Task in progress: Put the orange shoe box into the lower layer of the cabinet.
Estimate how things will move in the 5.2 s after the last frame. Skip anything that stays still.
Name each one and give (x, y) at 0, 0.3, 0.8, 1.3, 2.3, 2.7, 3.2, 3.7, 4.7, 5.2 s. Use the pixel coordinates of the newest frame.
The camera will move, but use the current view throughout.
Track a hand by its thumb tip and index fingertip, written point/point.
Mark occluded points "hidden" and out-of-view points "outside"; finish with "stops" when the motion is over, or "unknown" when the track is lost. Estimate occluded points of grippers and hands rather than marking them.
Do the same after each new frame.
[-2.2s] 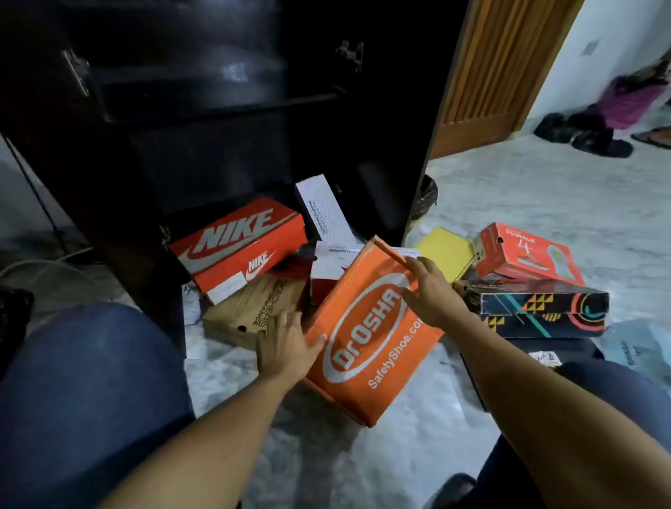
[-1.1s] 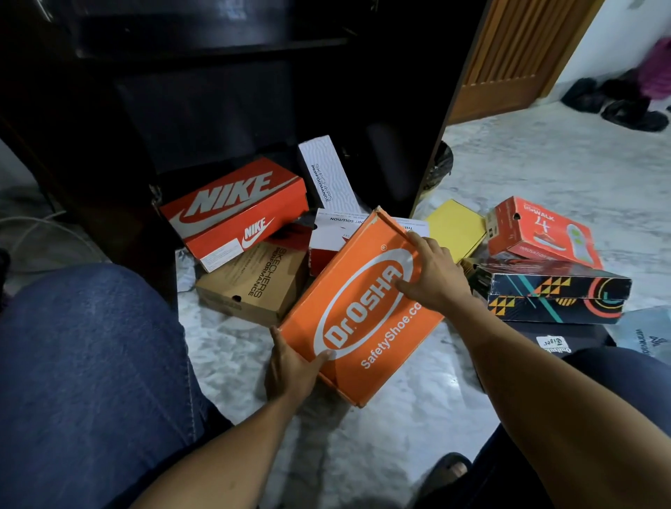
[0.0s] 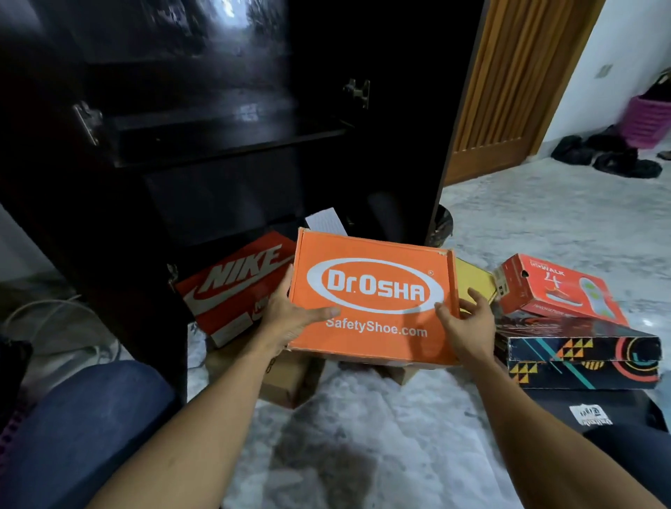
orange Dr.Osha shoe box: (374, 297) (370, 297) (369, 307) (349, 279) (240, 195) (224, 197) (217, 201) (234, 229) (232, 236) (220, 225)
left hand: (343, 314)/(305, 266) (336, 327)/(294, 281) (333, 347)/(304, 310) (313, 322)/(283, 279) (214, 219)/(175, 196) (205, 232)/(163, 210) (204, 232)/(163, 221) (215, 247)/(195, 242) (206, 265)/(192, 264) (203, 251)/(188, 243)
right hand: (436, 302)/(469, 290) (443, 298)/(465, 294) (418, 326)/(447, 299) (406, 315)/(439, 260) (282, 206)/(298, 171) (264, 208)/(278, 174) (257, 217)/(271, 186) (275, 236)/(278, 216) (275, 243)/(283, 231) (243, 255)/(249, 227)

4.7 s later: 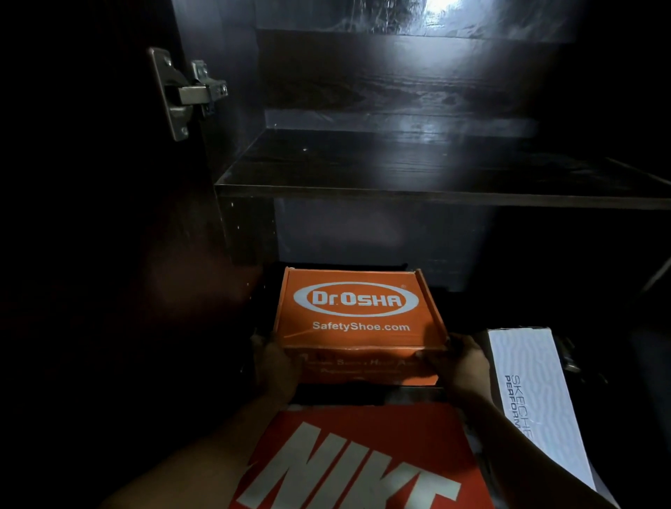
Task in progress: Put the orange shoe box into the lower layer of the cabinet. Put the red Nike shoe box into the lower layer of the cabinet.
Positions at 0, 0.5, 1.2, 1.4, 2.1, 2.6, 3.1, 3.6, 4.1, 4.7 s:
orange Dr.Osha shoe box: (356, 320) (345, 298) (336, 340) stops
red Nike shoe box: (362, 462) (362, 462) (362, 462) outside outside outside (420, 398) (367, 331) (348, 293) (348, 264)
left hand: (303, 353)/(287, 339) (307, 332)/(292, 307) (318, 400)/(274, 322) outside/(200, 422) outside outside (296, 392)/(261, 344) (301, 365)/(271, 330) (295, 320)/(251, 304) (322, 284)/(272, 265)
right hand: (421, 359)/(439, 339) (363, 361)/(386, 311) (459, 439)/(468, 380) outside/(511, 484) outside outside (510, 452)/(593, 393) (422, 379)/(471, 340) (406, 323)/(452, 294) (386, 298)/(421, 261)

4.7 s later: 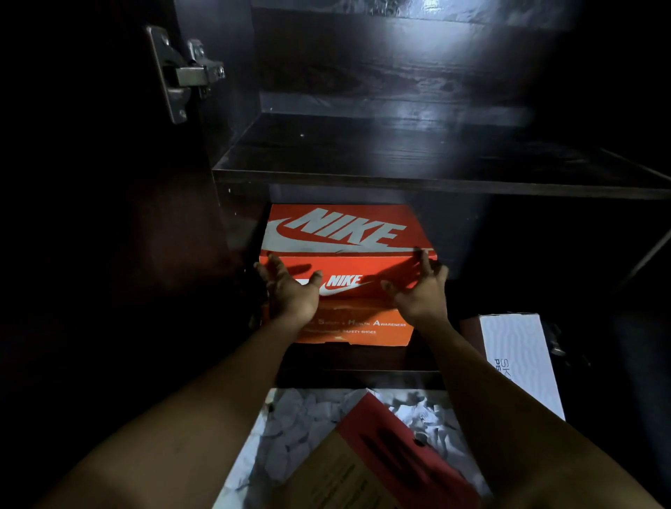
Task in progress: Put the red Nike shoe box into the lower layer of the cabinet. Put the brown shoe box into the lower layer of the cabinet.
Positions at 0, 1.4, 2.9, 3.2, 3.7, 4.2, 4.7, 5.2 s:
red Nike shoe box: (346, 250) (362, 304) stops
brown and red Skechers shoe box: (372, 462) (344, 493) (405, 344) (396, 278) (356, 248) (337, 231) (342, 229) (330, 239)
left hand: (318, 270)/(269, 251) outside (383, 486)/(281, 339) (341, 349)/(278, 264) (302, 272)/(265, 256) (321, 252)/(278, 214) (325, 257)/(284, 216) (391, 342)/(339, 263)
right hand: (382, 284)/(417, 248) outside/(428, 454) (538, 465)/(550, 326) (483, 344)/(512, 272) (420, 258)/(461, 254) (374, 267)/(413, 224) (385, 260)/(419, 220) (547, 354)/(586, 283)

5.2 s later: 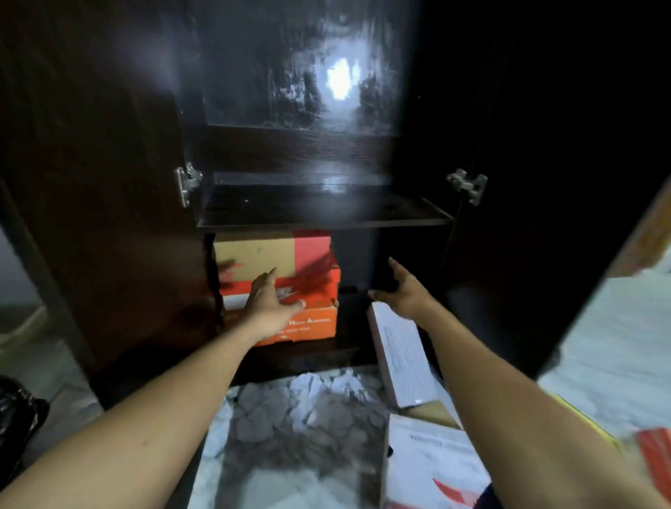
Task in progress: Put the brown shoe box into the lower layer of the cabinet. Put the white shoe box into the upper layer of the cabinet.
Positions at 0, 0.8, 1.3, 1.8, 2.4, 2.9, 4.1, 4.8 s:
white and red Skechers shoe box: (432, 464) (432, 464) (444, 479) (435, 429) (430, 217) (399, 210) (413, 183) (418, 183)
small plain brown shoe box: (432, 414) (432, 414) (432, 414) (432, 414) (432, 414) hidden hidden (466, 482)
left hand: (303, 301)/(274, 268) (472, 472)/(411, 387) outside/(376, 430) (423, 478)/(385, 420) (381, 222)/(359, 182) (365, 180)/(339, 167) (403, 212)/(388, 184) (432, 462)/(420, 433)
right hand: (374, 296)/(392, 263) outside/(611, 470) outside/(566, 508) (507, 490)/(553, 446) (511, 229)/(570, 194) (450, 203)/(475, 197) (433, 212)/(441, 195) (512, 470)/(526, 467)

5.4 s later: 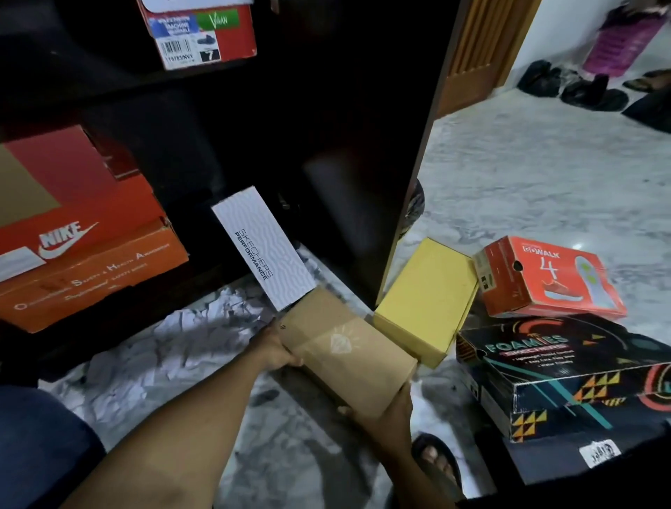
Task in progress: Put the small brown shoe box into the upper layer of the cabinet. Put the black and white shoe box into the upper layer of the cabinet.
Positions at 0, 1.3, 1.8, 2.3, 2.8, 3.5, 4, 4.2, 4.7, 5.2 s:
small plain brown shoe box: (344, 352) outside outside outside outside outside stops
black and white Skechers shoe box: (263, 248) (263, 248) (263, 248) (263, 248) (263, 248) (263, 247) (265, 257) (254, 277) (238, 306) (219, 265)
left hand: (307, 366)/(282, 319) outside outside outside outside (234, 246)/(216, 195) (244, 235)/(216, 195) (229, 241)/(199, 225) (206, 298)/(171, 277) (180, 265)/(138, 234)
right hand: (337, 404)/(395, 373) (165, 103)/outside outside outside outside (260, 288)/(290, 255) (271, 283)/(317, 270) (272, 288)/(316, 276) (252, 326)/(278, 304) (246, 288)/(274, 253)

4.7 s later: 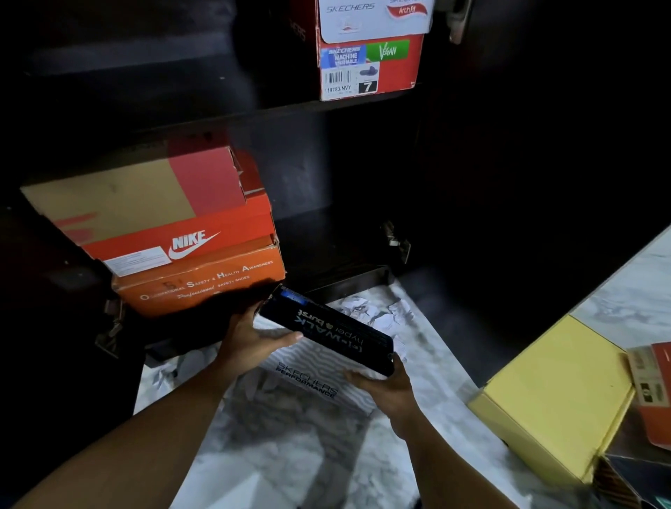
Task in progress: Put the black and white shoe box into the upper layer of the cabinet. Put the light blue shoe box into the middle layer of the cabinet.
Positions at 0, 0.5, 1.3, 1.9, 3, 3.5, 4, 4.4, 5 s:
black and white Skechers shoe box: (325, 344) (317, 311) hidden hidden outside hidden hidden hidden hidden
left hand: (300, 335)/(269, 300) (290, 305)/(254, 260) outside outside outside outside unknown
right hand: (342, 378)/(368, 354) (348, 342)/(382, 304) outside outside outside unknown

